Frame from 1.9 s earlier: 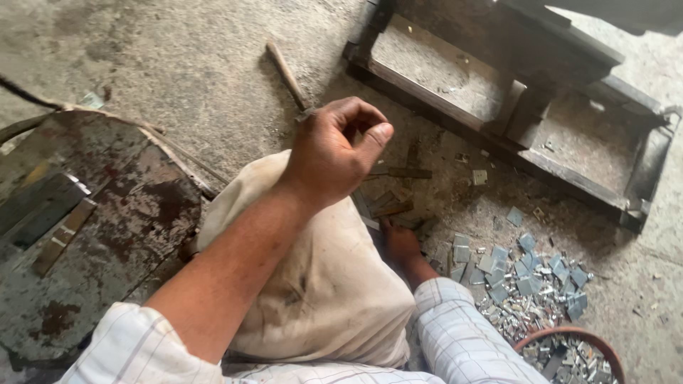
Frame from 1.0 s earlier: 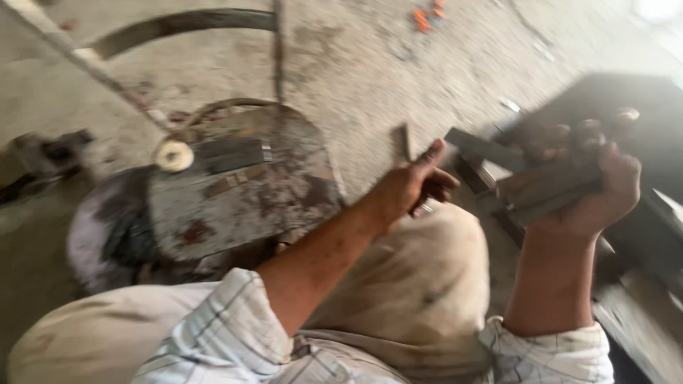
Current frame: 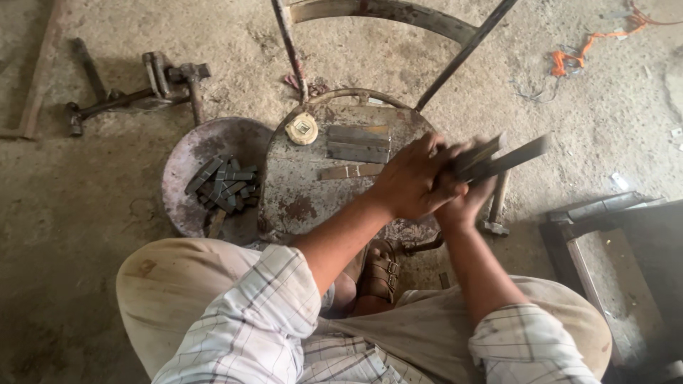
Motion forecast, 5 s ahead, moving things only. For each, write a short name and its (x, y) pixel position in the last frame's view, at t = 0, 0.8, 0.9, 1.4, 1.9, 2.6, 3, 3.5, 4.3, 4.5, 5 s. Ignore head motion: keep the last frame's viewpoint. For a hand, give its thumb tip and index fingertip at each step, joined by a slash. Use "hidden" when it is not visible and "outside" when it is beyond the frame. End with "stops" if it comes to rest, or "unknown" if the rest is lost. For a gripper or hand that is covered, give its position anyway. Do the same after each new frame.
bundle of flat metal strips: (480, 165) (415, 182) (400, 167) (352, 138) (357, 143) (379, 130) (379, 130) (379, 130) (379, 130) (379, 130) hidden
left hand: (459, 191)/(462, 149) (432, 204)/(412, 169) (410, 187)/(389, 172) (329, 175)/(320, 169) (335, 189)/(322, 171) (363, 172)/(356, 170) (544, 222)/(529, 227) (573, 247)/(562, 247) (495, 315)/(488, 304) (477, 312)/(472, 307) (431, 367)/(426, 368)
right hand: (458, 163)/(466, 144) (402, 183)/(409, 165) (393, 175)/(405, 150) (345, 167)/(346, 122) (358, 156)/(361, 120) (443, 150)/(450, 119) (594, 280)/(602, 258) (646, 342)/(653, 313) outside outside/(456, 383) outside

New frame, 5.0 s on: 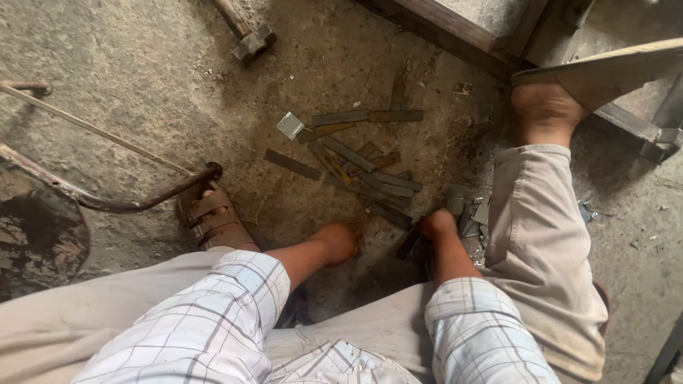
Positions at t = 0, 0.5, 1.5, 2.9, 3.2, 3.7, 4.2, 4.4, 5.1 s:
bundle of flat metal strips: (368, 176) (377, 188) (369, 186) (366, 171) (367, 172) (364, 178) (363, 188) (366, 186) (366, 198)
left hand: (354, 246)/(354, 241) (341, 195)/(346, 188) (313, 172)/(313, 170) (350, 157)/(349, 152) (350, 162)/(350, 155) (350, 169)/(351, 164) (342, 185)/(347, 177) (343, 185)/(347, 176) (337, 199)/(333, 188)
right hand: (417, 223)/(422, 217) (404, 203)/(413, 194) (389, 222)/(395, 201) (373, 194)/(374, 157) (373, 199)/(371, 161) (371, 198)/(370, 161) (373, 195)/(373, 170) (380, 192)/(382, 157) (374, 211)/(373, 192)

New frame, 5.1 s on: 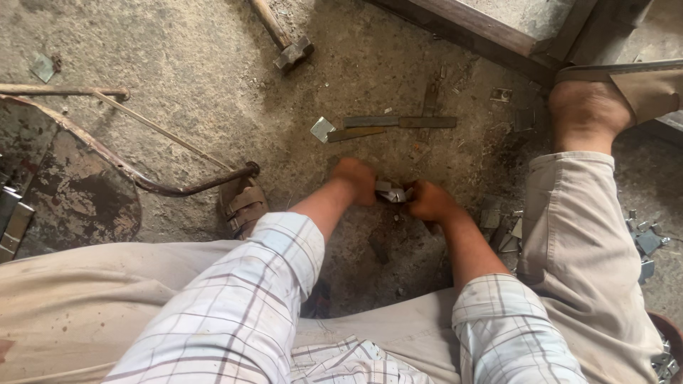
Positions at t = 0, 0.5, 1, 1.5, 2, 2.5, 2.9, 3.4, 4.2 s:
bundle of flat metal strips: (395, 193) (421, 211) (437, 146) (425, 145) (383, 163) (379, 165) (376, 163) (401, 153) (442, 125)
thin white chalk stick: hidden hidden hidden hidden (361, 191) (353, 186) (352, 183) (346, 194) hidden
left hand: (367, 197)/(364, 187) (352, 187)/(345, 190) (383, 155)/(382, 142) (386, 155)/(383, 154) (394, 158)/(383, 167) (398, 166)/(383, 170) (396, 166)/(379, 171) (381, 182)/(363, 180) (416, 166)/(400, 154)
right hand: (404, 211)/(404, 193) (415, 214)/(410, 207) (419, 146)/(428, 138) (411, 150)/(422, 141) (389, 143)/(374, 139) (384, 150)/(373, 151) (383, 146)/(368, 146) (419, 138)/(408, 126) (448, 115)/(438, 91)

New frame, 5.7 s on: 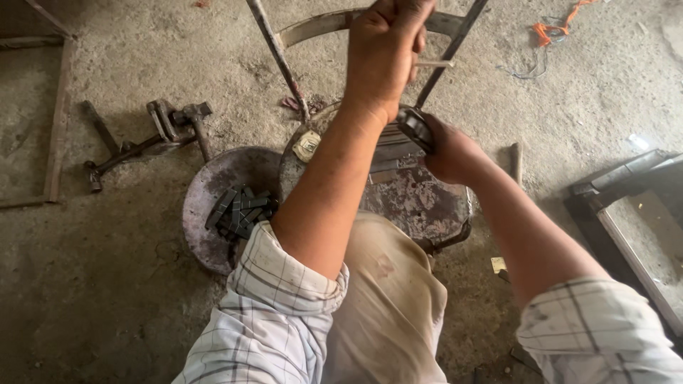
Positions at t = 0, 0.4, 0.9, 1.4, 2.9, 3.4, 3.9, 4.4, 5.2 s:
bundle of flat metal strips: (416, 128) (380, 89) (343, 106) (346, 106) (317, 128) stops
small bundle of narrow metal strips: (531, 248) (531, 248) (531, 248) (531, 248) (531, 248) (539, 239) (540, 237) (570, 224) (563, 195)
thin white chalk stick: (432, 64) (363, 1) hidden hidden hidden hidden hidden hidden hidden
left hand: outside/(423, 33) outside outside (326, 92)/(330, 84) (485, 243)/(485, 239) (472, 247)/(469, 248) (477, 246)/(475, 247) (532, 233)/(531, 220) (511, 162)/(530, 171)
right hand: (432, 158)/(423, 120) (369, 108)/(356, 97) (346, 141)/(337, 101) (363, 137)/(361, 92) (503, 319)/(497, 310) (525, 274)/(519, 262) (533, 270)/(536, 261) (553, 227)/(525, 216) (575, 158)/(543, 164)

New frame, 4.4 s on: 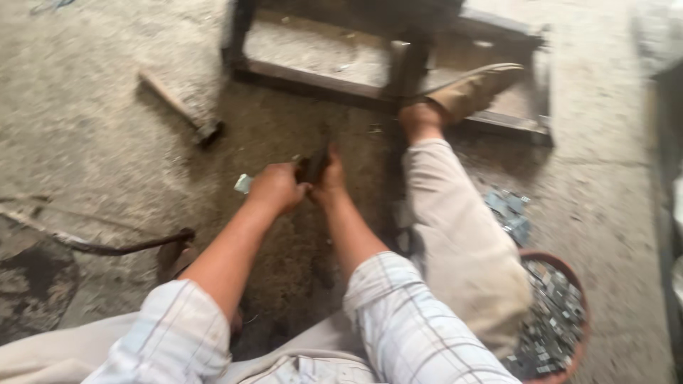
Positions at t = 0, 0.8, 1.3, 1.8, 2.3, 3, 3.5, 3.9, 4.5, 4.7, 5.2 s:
small bundle of narrow metal strips: (314, 167) (163, 277) hidden outside outside outside outside stops
rusty strip with white marks: (18, 302) (18, 302) (18, 302) (18, 302) (18, 302) (18, 302) (18, 302) (18, 302) (60, 320) (70, 320) (78, 343)
thin white chalk stick: hidden hidden hidden hidden hidden hidden hidden hidden (46, 297) (50, 302) (60, 313)
left hand: (306, 184)/(300, 168) (102, 260)/(160, 225) unknown
right hand: (334, 145)/(306, 152) (173, 188)/(156, 214) unknown

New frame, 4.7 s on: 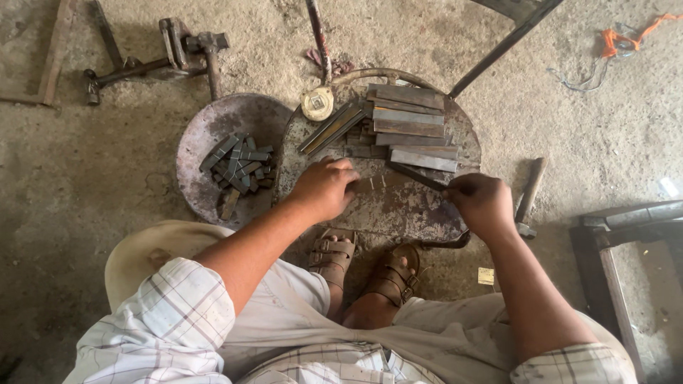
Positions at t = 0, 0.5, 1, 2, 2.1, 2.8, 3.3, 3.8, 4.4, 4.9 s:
rusty strip with white marks: (376, 183) (365, 197) (388, 203) (392, 198) (388, 191) (384, 188) stops
flat gray metal strip: (418, 177) (414, 208) (394, 214) (394, 211) (394, 204) (388, 200) stops
thin white chalk stick: (455, 192) (445, 199) (435, 205) (426, 205) (427, 206) hidden hidden hidden hidden hidden
left hand: (351, 196)/(354, 184) (360, 205)/(364, 187) (378, 226)/(377, 202) (380, 222)/(377, 213) (379, 217)/(376, 207) (371, 217)/(370, 196) (370, 217)/(368, 206) (372, 218)/(374, 171) (364, 217)/(365, 205) (367, 213)/(365, 202)
right hand: (447, 193)/(451, 187) (454, 213)/(453, 207) (424, 207)/(424, 203) (442, 202)/(437, 199) (443, 202)/(438, 198) (449, 186)/(448, 167) (403, 203)/(402, 195) (432, 181)/(432, 177) (426, 191)/(426, 187) (424, 189)/(424, 185)

